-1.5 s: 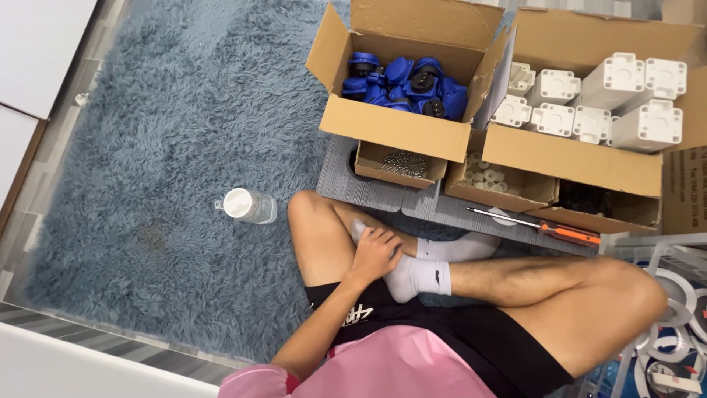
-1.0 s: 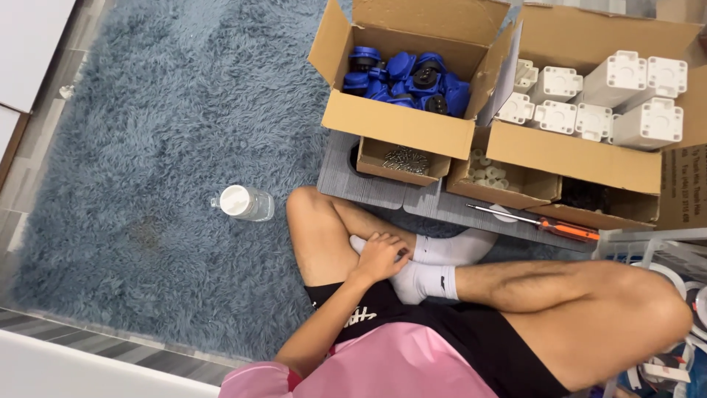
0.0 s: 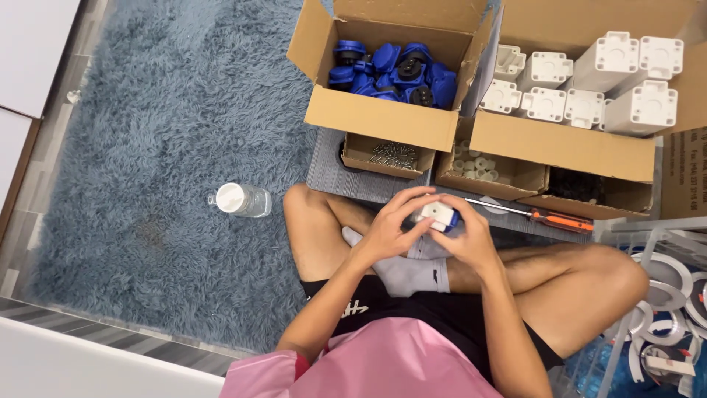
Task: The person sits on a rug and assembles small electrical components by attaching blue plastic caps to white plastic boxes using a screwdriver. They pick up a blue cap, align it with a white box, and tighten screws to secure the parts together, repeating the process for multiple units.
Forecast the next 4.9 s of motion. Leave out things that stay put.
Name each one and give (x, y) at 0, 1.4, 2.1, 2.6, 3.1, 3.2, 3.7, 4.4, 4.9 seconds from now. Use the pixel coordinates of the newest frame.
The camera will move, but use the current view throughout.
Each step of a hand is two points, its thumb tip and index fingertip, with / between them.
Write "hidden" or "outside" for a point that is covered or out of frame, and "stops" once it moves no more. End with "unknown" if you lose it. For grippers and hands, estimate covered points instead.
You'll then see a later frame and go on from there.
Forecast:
left hand: (433, 220)/(440, 200) (436, 208)/(437, 197) (439, 206)/(436, 195) (431, 208)/(444, 201) (444, 203)/(441, 198) (443, 193)/(444, 193) (477, 173)/(476, 166) (454, 220)/(454, 202) (450, 223)/(450, 200)
right hand: (431, 231)/(442, 201) (427, 223)/(438, 195) (427, 223)/(438, 195) (427, 223)/(439, 197) (427, 222)/(439, 197) (427, 222)/(440, 197) (426, 220)/(442, 200) (438, 225)/(452, 197) (537, 227)/(551, 215)

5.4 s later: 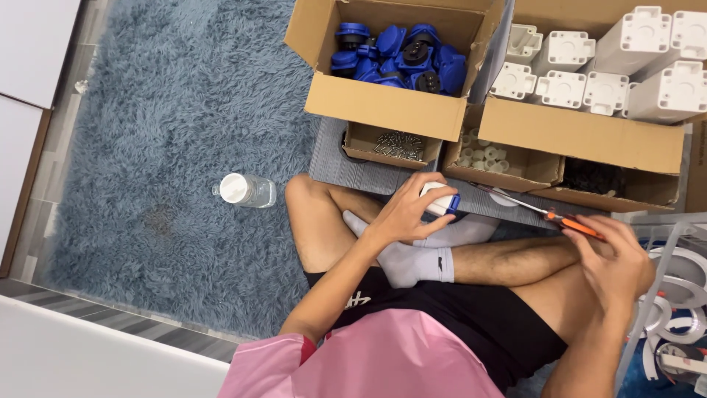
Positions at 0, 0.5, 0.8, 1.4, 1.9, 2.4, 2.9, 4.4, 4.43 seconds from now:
orange-handled screwdriver: (546, 213) (543, 241) (535, 235) (534, 238) (527, 237) (525, 235) (524, 241) (518, 235) (518, 235)
right hand: (568, 228)/(581, 218) (581, 260)/(591, 256) (573, 253)/(583, 249) (577, 255)/(584, 252) (569, 250)/(575, 244) (559, 251)/(563, 239) (564, 246)/(554, 246) (567, 239)/(549, 241) (565, 240)/(551, 240)

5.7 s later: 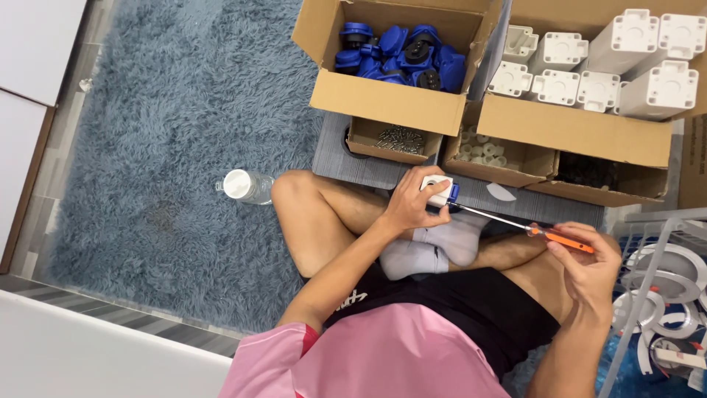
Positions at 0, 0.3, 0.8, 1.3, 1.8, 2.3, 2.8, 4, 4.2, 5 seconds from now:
orange-handled screwdriver: (526, 228) (525, 227) (527, 226) (527, 226) (528, 227) (530, 226) (544, 240) (550, 268) (551, 285) (556, 245)
left hand: (445, 204)/(447, 183) (445, 203)/(446, 184) (446, 203)/(445, 184) (444, 204)/(446, 182) (445, 204)/(446, 183) (452, 200)/(455, 185) (423, 154)/(427, 148) (486, 228)/(467, 227) (471, 263)/(464, 234) (450, 238)/(448, 227)
right hand: (554, 240)/(560, 231) (562, 231)/(563, 227) (559, 236)/(564, 229) (553, 239)/(560, 233) (557, 238)/(562, 234) (560, 248)/(569, 241) (572, 263)/(582, 257) (575, 283)/(575, 270) (576, 290)/(573, 276) (603, 270)/(602, 263)

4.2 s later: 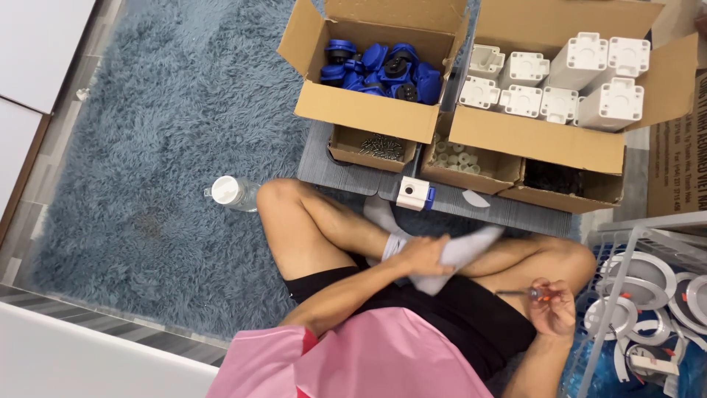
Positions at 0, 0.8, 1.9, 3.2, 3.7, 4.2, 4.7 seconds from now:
orange-handled screwdriver: (530, 293) (531, 252) (507, 243) (500, 241) (501, 238) stops
left hand: (452, 270)/(446, 243) (426, 241)/(425, 231) (428, 213)/(425, 190) (425, 207)/(432, 193) stops
right hand: (554, 298)/(550, 284) (574, 276)/(573, 269) (549, 261)/(548, 255) (540, 253)/(538, 248) (540, 251)/(538, 246) (533, 248)/(525, 243) (525, 255)/(529, 242)

